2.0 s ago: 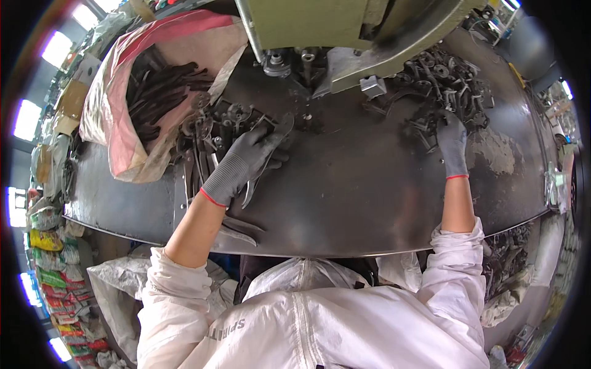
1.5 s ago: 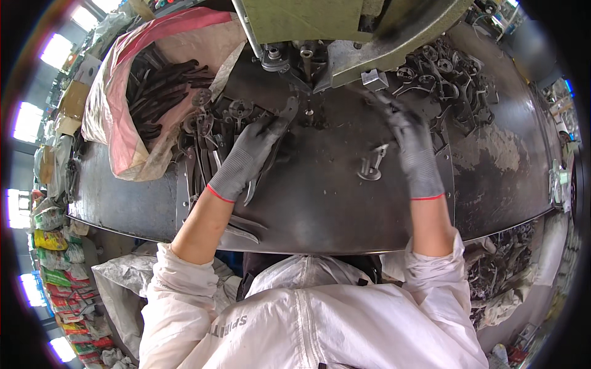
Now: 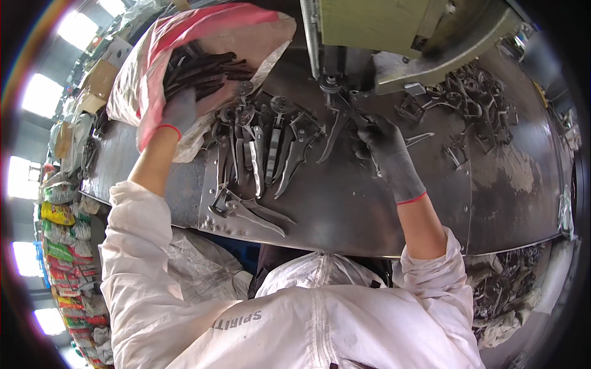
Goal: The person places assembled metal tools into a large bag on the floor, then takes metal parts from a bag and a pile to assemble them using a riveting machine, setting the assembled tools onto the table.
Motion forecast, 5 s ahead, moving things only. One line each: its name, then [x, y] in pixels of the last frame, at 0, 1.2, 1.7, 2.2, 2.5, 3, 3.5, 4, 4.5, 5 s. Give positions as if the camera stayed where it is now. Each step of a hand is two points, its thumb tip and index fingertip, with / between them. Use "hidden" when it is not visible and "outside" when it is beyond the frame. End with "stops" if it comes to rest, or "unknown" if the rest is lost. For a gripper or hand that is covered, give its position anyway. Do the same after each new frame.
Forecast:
dark metal lever handle: [336, 131] [357, 134] [343, 125] [351, 132] [341, 122] [332, 132] [275, 128] stops
metal frame with ring and lever: [354, 109] [362, 117] [357, 108] [355, 108] [352, 111] [350, 117] [296, 104] stops
dark metal lever handle: hidden hidden [215, 79] [305, 137] [303, 113] [290, 124] [289, 150] [321, 119] [327, 112] [329, 125]
metal frame with ring and lever: [371, 157] [371, 157] [371, 157] [371, 157] [371, 157] [371, 157] [371, 157] [405, 148] [367, 123] [358, 120]
left hand: [197, 97]/[194, 92] [190, 109]/[185, 101] [215, 81]/[207, 77] [304, 133]/[308, 133] [302, 108]/[299, 105] [287, 117]/[296, 121] [298, 129]/[303, 124] [320, 115]/[314, 112] [329, 122]/[337, 111] [241, 72]/[236, 70]
right hand: [363, 132]/[363, 117] [369, 141]/[368, 127] [368, 137]/[367, 120] [369, 137]/[366, 122] [362, 140]/[359, 124] [356, 140]/[355, 123] [411, 141]/[400, 119] [395, 140]/[393, 119] [365, 122]/[363, 111] [366, 133]/[362, 121]

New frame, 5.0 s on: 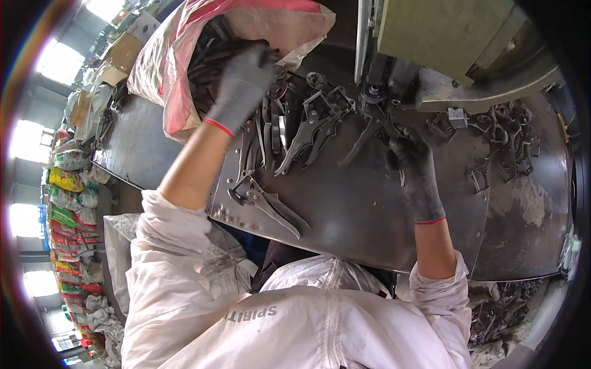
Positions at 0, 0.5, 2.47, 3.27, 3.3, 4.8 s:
dark metal lever handle: [367, 136] [372, 138] [316, 179] [316, 179] [316, 179] hidden
metal frame with ring and lever: [392, 131] [391, 128] [337, 150] stops
dark metal lever handle: hidden hidden [361, 115] [375, 137] [371, 136] hidden
metal frame with ring and lever: [479, 177] [479, 177] [390, 137] [393, 132] [389, 131] hidden
metal frame with ring and lever: [443, 126] [443, 126] [443, 126] [443, 126] [443, 126] [403, 125]
left hand: [273, 61]/[267, 58] [230, 80]/[220, 84] [355, 130]/[353, 120] [219, 88]/[208, 85] [216, 90]/[205, 87] [354, 162]/[352, 159]
right hand: [395, 143]/[392, 129] [397, 147]/[395, 130] [389, 132]/[385, 127] [389, 139]/[384, 138] [387, 139]/[383, 138] [429, 134]/[424, 120]

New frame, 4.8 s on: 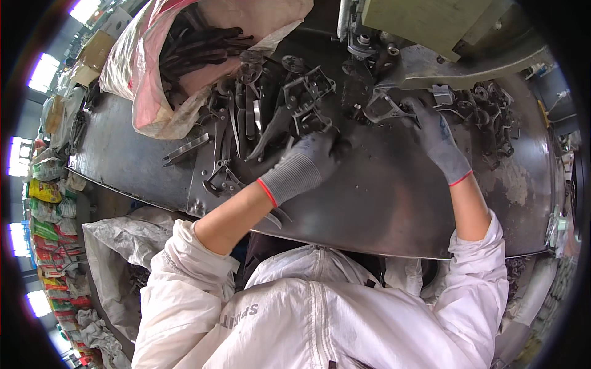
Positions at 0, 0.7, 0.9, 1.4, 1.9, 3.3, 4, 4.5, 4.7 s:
dark metal lever handle: [328, 148] [338, 107] [343, 96] [347, 96] [342, 106] [283, 100] stops
metal frame with ring and lever: [386, 107] [388, 112] [382, 106] [380, 99] [365, 107] [313, 85] hidden hidden hidden
dark metal lever handle: [187, 149] [187, 149] [187, 149] [187, 149] [187, 149] [171, 176] [340, 136] [348, 107] [352, 104]
metal frame with ring and lever: hidden [459, 109] [459, 109] [459, 109] [459, 109] [459, 109] [460, 122] [394, 112] [385, 112]
left hand: [336, 146]/[333, 143] [323, 114]/[336, 103] [322, 108]/[339, 93] [332, 108]/[349, 99] [328, 125]/[325, 119] [161, 159]/[169, 153] [350, 141]/[337, 132] [348, 109]/[337, 101] [357, 110]/[346, 103]
right hand: [411, 116]/[406, 103] [387, 109]/[381, 96] [384, 107]/[380, 95] [380, 107]/[377, 96] [367, 119]/[366, 109] [362, 111]/[363, 99] [458, 130]/[461, 128] [398, 119]/[398, 107] [392, 112]/[388, 103]

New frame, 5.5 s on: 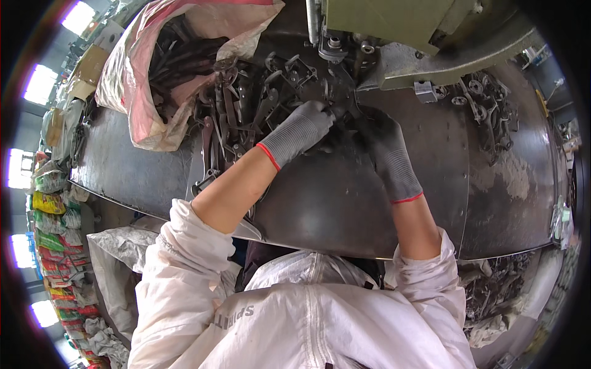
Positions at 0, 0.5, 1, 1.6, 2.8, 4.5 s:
dark metal lever handle: [334, 115] [327, 126] [333, 124] [347, 125] [318, 164] [318, 164]
metal frame with ring and lever: [356, 111] [348, 105] [353, 102] [357, 105] [306, 130] [306, 130]
dark metal lever handle: hidden hidden hidden [208, 50] [277, 116] [335, 107]
left hand: [334, 117]/[328, 120] [307, 129]/[310, 129] [291, 135]/[301, 135] [219, 53]/[217, 47] [288, 130]/[294, 106] [333, 125]/[328, 122]
right hand: [357, 122]/[358, 110] [359, 122]/[357, 110] [361, 119]/[357, 113] [368, 125]/[362, 116] [463, 80]/[454, 82] [361, 117]/[358, 108]

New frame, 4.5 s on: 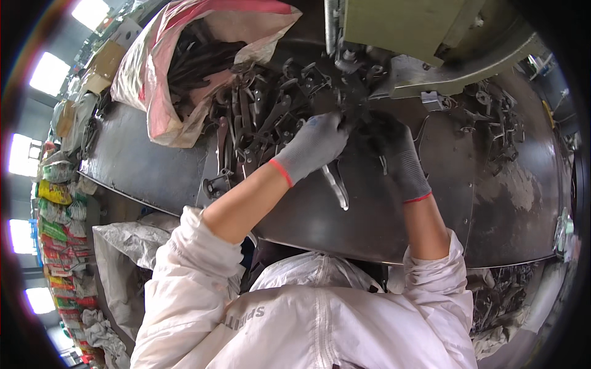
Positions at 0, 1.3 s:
dark metal lever handle: [345, 115] [357, 129]
left hand: [343, 132]/[338, 129] [197, 189]/[195, 176]

